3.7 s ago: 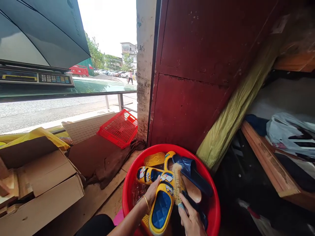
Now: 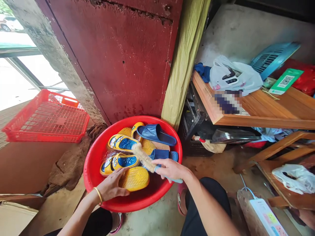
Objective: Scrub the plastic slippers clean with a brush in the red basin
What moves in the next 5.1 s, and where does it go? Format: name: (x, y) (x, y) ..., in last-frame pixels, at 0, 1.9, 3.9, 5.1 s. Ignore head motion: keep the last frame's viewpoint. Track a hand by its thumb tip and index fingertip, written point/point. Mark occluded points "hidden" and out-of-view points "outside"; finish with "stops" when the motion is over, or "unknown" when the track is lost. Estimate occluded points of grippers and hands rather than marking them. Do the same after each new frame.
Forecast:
scrub brush with light blue handle: (148, 161) (152, 157) (135, 163) (152, 142)
yellow plastic clog: (133, 179) (112, 145) (121, 150) (129, 137)
left hand: (128, 191)/(131, 169) (111, 150)/(112, 148) (107, 149)/(121, 144) (116, 138)/(125, 139)
right hand: (158, 173)/(151, 163) (163, 173)/(155, 163) (145, 181)/(137, 172) (158, 159)/(155, 147)

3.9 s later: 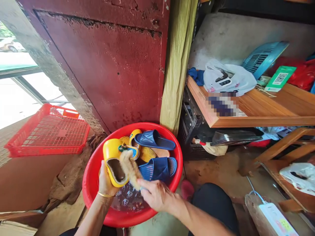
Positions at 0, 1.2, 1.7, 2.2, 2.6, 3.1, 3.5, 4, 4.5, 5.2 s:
scrub brush with light blue handle: (132, 172) (149, 149) (154, 144) (162, 137) (180, 151) (164, 158) (154, 178) (136, 163) (140, 159) (152, 164)
yellow plastic clog: (116, 162) (118, 149) (131, 144) stops
blue plastic slide slipper: (157, 169) (157, 169) (157, 169) (154, 162) (149, 156) (106, 164) (111, 168) (114, 171) (110, 175) (90, 182)
left hand: (103, 160)/(118, 154) (112, 148)/(122, 148) (133, 158)/(129, 154) (154, 170)/(152, 176) (141, 165)/(139, 171) (132, 168)/(126, 175) unknown
right hand: (143, 191)/(135, 182) (156, 167)/(151, 155) (160, 161)/(156, 152) (166, 153)/(164, 145) (181, 163)/(180, 154) (172, 182)/(166, 169) (164, 186)/(158, 187) (149, 175)/(143, 169) (153, 170)/(146, 164) (164, 184)/(156, 173)

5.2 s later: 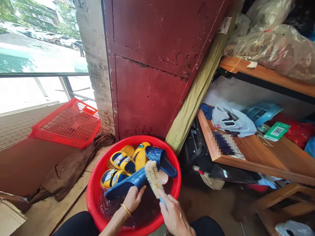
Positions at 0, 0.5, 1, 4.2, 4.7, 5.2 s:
scrub brush with light blue handle: (155, 182) (155, 183) (161, 185) (166, 181) (166, 178) (158, 194)
blue plastic slide slipper: (128, 184) (128, 186) (129, 188) (142, 148) (149, 154) (149, 151)
right hand: (162, 205)/(157, 191) (162, 200)/(156, 191) (172, 203)/(163, 195) (168, 197)/(166, 187) (164, 194)/(162, 184) (164, 215)/(160, 202)

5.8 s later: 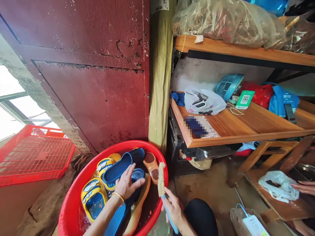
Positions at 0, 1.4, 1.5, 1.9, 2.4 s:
scrub brush with light blue handle: hidden (159, 181) (159, 182) (157, 180) (150, 170)
blue plastic slide slipper: (121, 206) (92, 197) stops
beige plastic slipper: (138, 205) (138, 205) (137, 207) (134, 197) (130, 189)
left hand: (139, 179)/(134, 168) (138, 195)/(132, 194) (138, 193)/(133, 190) (134, 186)/(131, 183) (129, 195)/(126, 195)

